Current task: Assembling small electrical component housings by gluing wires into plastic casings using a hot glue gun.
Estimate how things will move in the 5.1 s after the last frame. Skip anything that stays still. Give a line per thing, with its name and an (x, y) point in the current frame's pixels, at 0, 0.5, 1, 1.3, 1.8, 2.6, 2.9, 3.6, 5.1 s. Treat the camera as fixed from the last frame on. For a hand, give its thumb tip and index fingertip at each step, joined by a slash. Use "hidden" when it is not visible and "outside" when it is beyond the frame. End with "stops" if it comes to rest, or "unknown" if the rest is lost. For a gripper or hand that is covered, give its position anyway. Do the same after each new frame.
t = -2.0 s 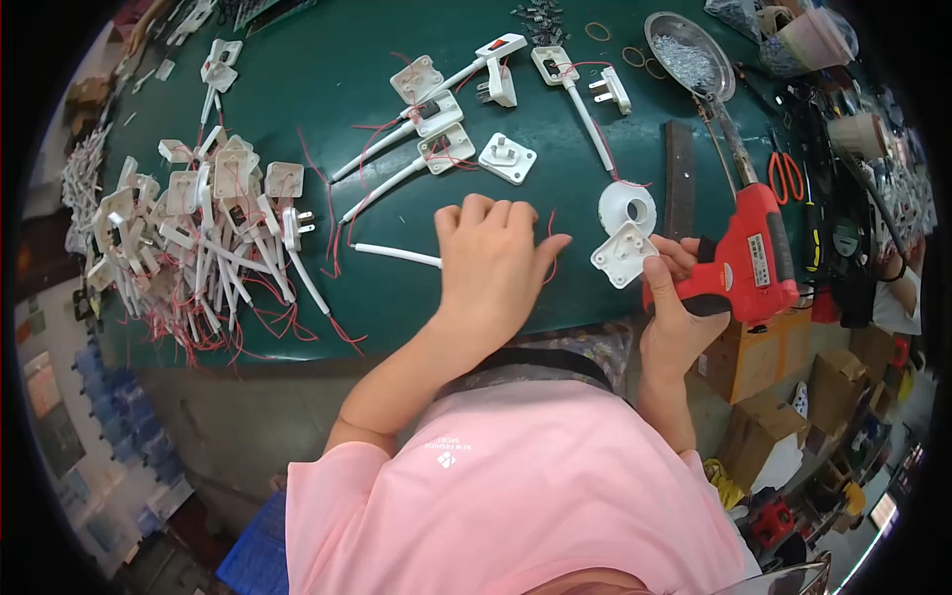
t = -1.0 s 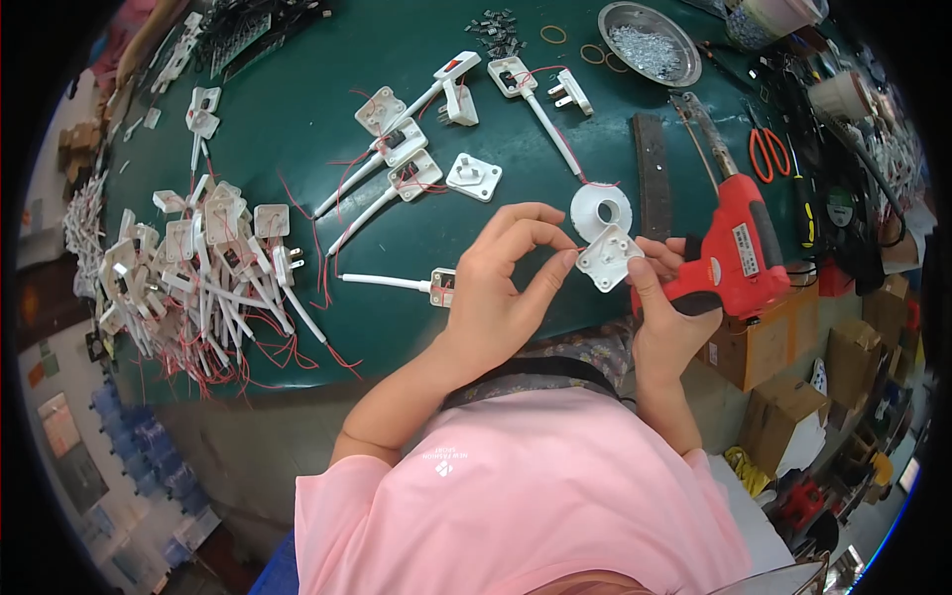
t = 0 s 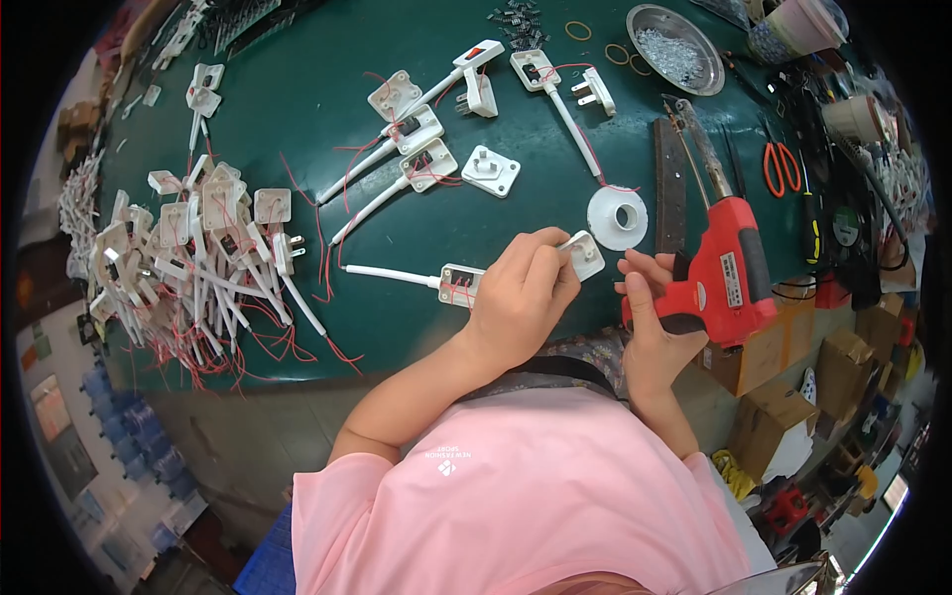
red soldering gun: (729, 272) (779, 289) (719, 208) (702, 208) (733, 236) (722, 242) (718, 239) (755, 268) (739, 365)
white square plug plate: (583, 256) (608, 223) (555, 217) (569, 227) (581, 230) (578, 229) (570, 229) (581, 228) (600, 248)
white round plastic holder: (617, 217) (617, 217) (598, 224) (584, 235) (581, 239) (581, 239) (581, 239) (581, 239) hidden
left hand: (566, 260)/(563, 255) (589, 226)/(585, 218) (537, 216)/(537, 211) (552, 228)/(547, 223) (564, 227)/(562, 221) (558, 226)/(549, 221) (545, 217)/(541, 214) (562, 233)/(557, 226) (588, 252)/(588, 236)
right hand: (631, 270)/(656, 250) (686, 273)/(709, 255) (637, 221)/(631, 194) (618, 228)/(614, 197) (649, 248)/(664, 216) (631, 262)/(651, 225) (628, 255)/(647, 224) (685, 284)/(694, 241) (711, 408)/(705, 371)

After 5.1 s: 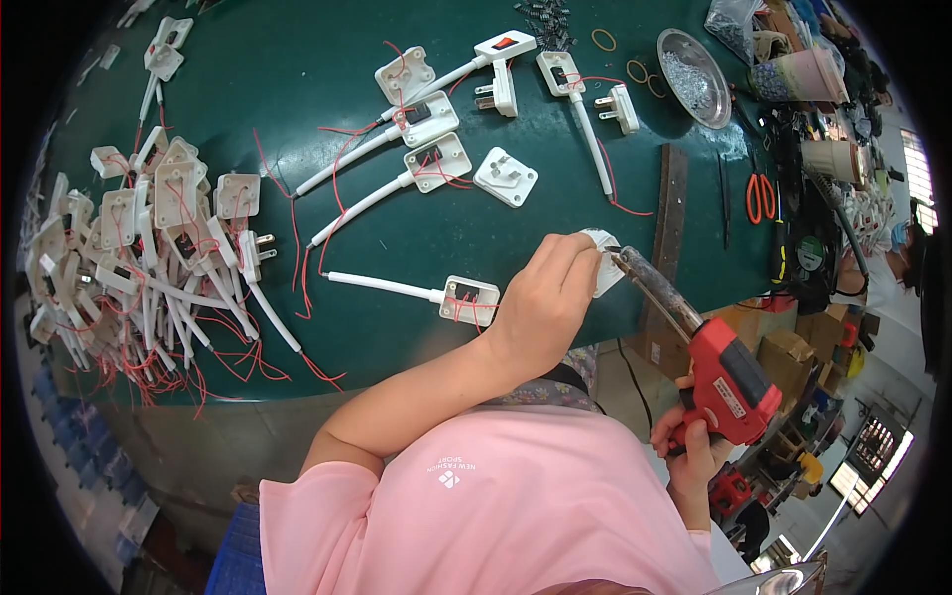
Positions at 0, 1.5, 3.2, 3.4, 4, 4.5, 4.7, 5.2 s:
red soldering gun: (724, 379) (723, 383) (715, 382) (715, 381) (732, 385) (812, 224) (775, 182) (758, 294)
white square plug plate: (605, 265) (607, 266) hidden hidden (609, 266) (596, 256) (586, 266) (607, 256)
right hand: (704, 418)/(690, 382) (691, 425)/(684, 380) (679, 425)/(680, 372) (685, 421)/(682, 372) (698, 423)/(697, 373) (785, 229)/(775, 199) (749, 191)/(724, 205) (720, 313)/(714, 267)

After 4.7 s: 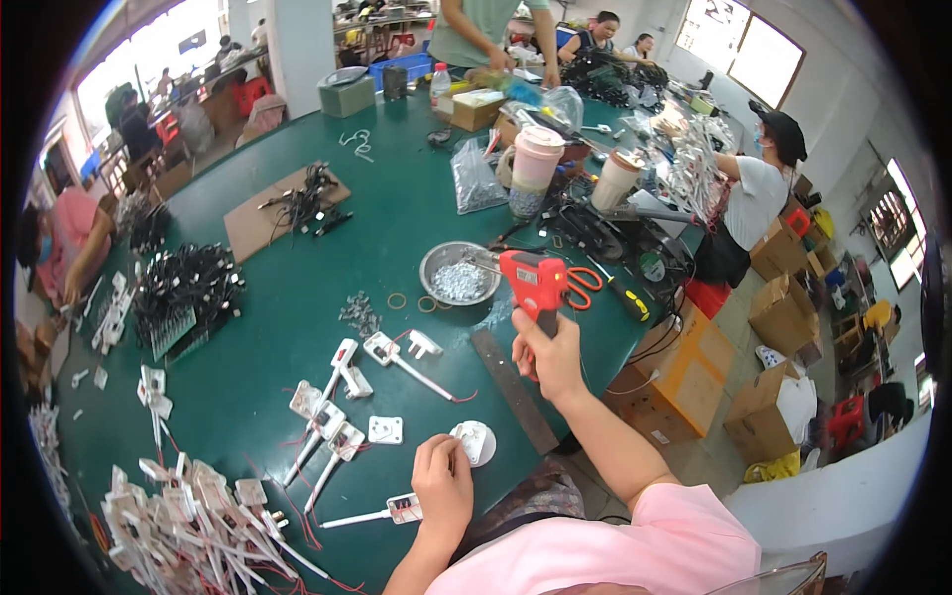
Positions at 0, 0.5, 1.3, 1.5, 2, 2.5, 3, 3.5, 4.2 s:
red soldering gun: (533, 280) (589, 352) (569, 373) (556, 380) (555, 386) (558, 377) (543, 379) (532, 384) (527, 381)
white switch housing with stem and red wires: (384, 513) (384, 513) (384, 513) (384, 513) (384, 513) (384, 513) (352, 513) (381, 481) (372, 496)
left hand: (458, 446)/(455, 441) (462, 434)/(459, 427) (462, 443)/(458, 434) (464, 442)/(458, 434) (465, 443)/(458, 436) (387, 515)/(397, 495) (421, 504)/(420, 498) (448, 465)/(445, 470) (461, 480)/(459, 475)
right hand: (517, 309)/(520, 329) (568, 394)/(553, 368) (522, 420)/(526, 406) (511, 426)/(517, 411) (511, 434)/(516, 416) (514, 428)/(517, 408) (495, 439)/(491, 409) (482, 448)/(484, 409) (479, 450)/(480, 409)

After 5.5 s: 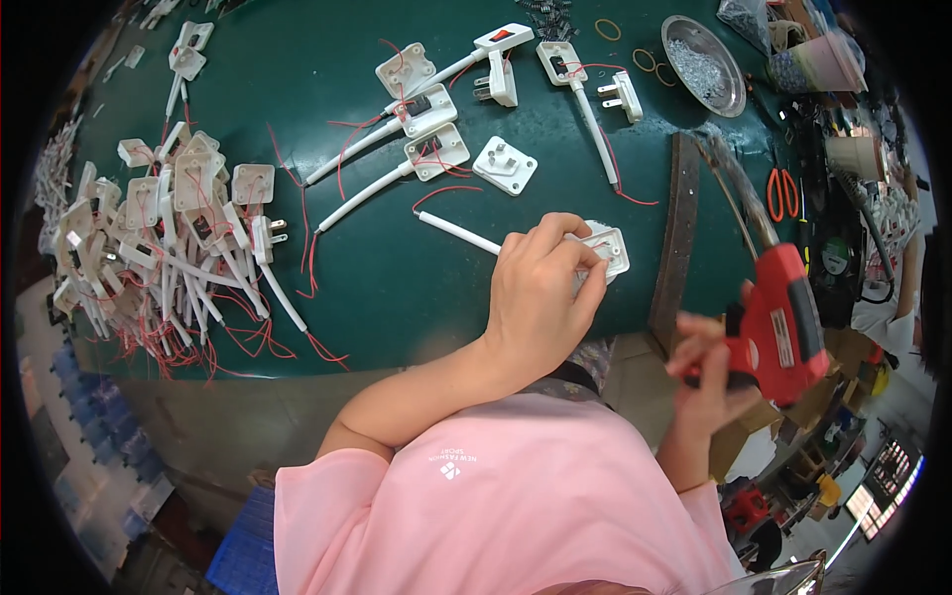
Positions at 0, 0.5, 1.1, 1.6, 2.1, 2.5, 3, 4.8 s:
red soldering gun: (776, 320) (764, 385) (760, 321) (758, 327) (759, 323) (757, 355) (764, 411) (759, 403)
white square plug plate: (604, 253) (607, 246) (584, 242) (578, 240) (574, 235) (578, 247) (613, 254) (624, 255)
left hand: (598, 266)/(589, 265) (597, 261)/(585, 259) (576, 249)/(566, 245) (569, 244)/(558, 240) (567, 238)/(555, 236) (568, 255)/(555, 252) (605, 268)/(597, 265) (614, 267)/(606, 267)
right hand: (723, 339)/(739, 290) (736, 436)/(734, 365) (732, 362)/(730, 311) (736, 366)/(723, 317) (735, 362)/(721, 314) (725, 391)/(721, 347) (729, 464)/(727, 399) (719, 451)/(713, 402)

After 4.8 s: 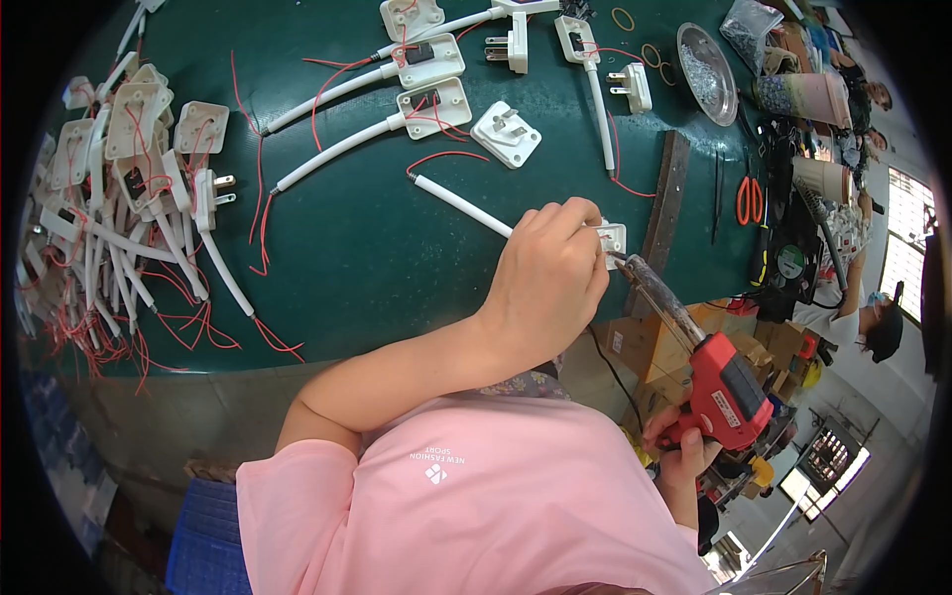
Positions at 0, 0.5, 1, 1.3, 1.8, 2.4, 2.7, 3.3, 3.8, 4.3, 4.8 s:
red soldering gun: (724, 391) (724, 390) (724, 389) (727, 390) (727, 391) (726, 396) (727, 397) (729, 396) (780, 227) (766, 244) (770, 344)
white square plug plate: (608, 245) (609, 245) (610, 246) (609, 246) (611, 249) (613, 252) (612, 250) (615, 248) (584, 248) (578, 240) (597, 245)
left hand: (595, 257)/(589, 257) (596, 255)/(590, 254) (597, 255)/(592, 255) (597, 254)/(593, 253) (596, 259)/(599, 253) (598, 262)/(599, 256) (599, 260)/(597, 256) (602, 261)/(603, 254) (574, 254)/(570, 244) (566, 244)/(564, 233) (580, 252)/(580, 241)
right hand: (692, 435)/(677, 389) (691, 438)/(680, 386) (692, 433)/(680, 388) (699, 433)/(686, 381) (699, 433)/(687, 384) (697, 437)/(685, 390) (701, 438)/(690, 380) (697, 444)/(690, 385) (751, 238)/(741, 210) (738, 260)/(734, 223) (730, 360)/(726, 320)

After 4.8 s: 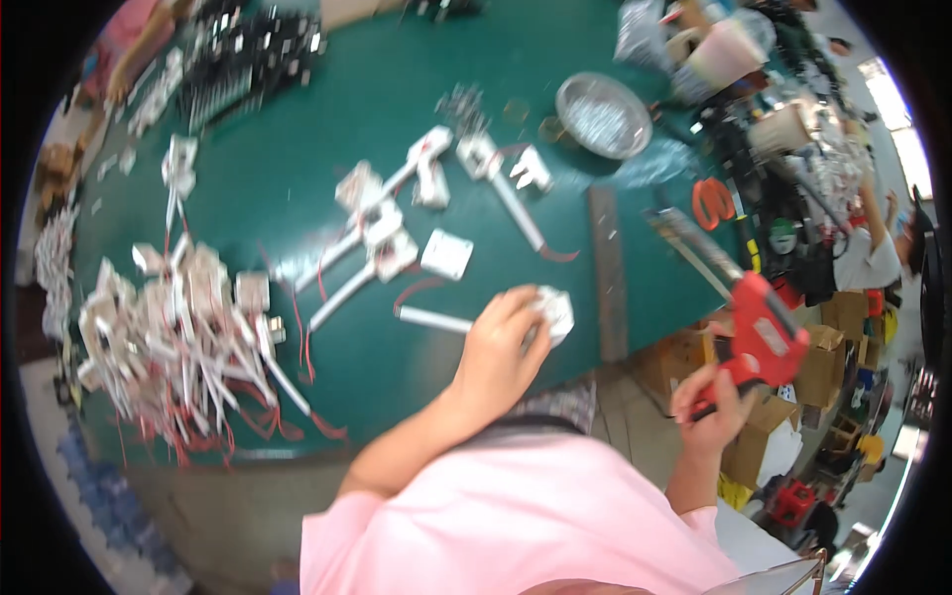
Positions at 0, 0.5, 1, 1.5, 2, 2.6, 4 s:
red soldering gun: (763, 330) (743, 360) (735, 353) (733, 354) (727, 345) (741, 322) (698, 292)
white square plug plate: (555, 314) (557, 319) (557, 318) (557, 319) (553, 315) (156, 269) hidden
white switch housing with stem and red wires: (458, 324) (458, 324) (458, 324) (458, 324) (460, 330) (162, 335) hidden
white switch housing with stem and red wires: (370, 269) (370, 269) (370, 269) (370, 269) (370, 269) (370, 269) (462, 293)
white square plug plate: (446, 254) (446, 254) (446, 254) (446, 254) (446, 254) (446, 254) (522, 267)
left hand: (542, 324)/(539, 316) (547, 332)/(542, 323) (548, 332)/(544, 320) (545, 331)/(541, 325) (543, 327)/(537, 318) (160, 282)/(159, 279) (467, 292)/(463, 300)
right hand: (721, 366)/(713, 329) (709, 405)/(696, 359) (699, 396)/(689, 352) (694, 397)/(693, 358) (691, 389)/(687, 348) (694, 358)/(666, 381) (602, 348)/(655, 285)

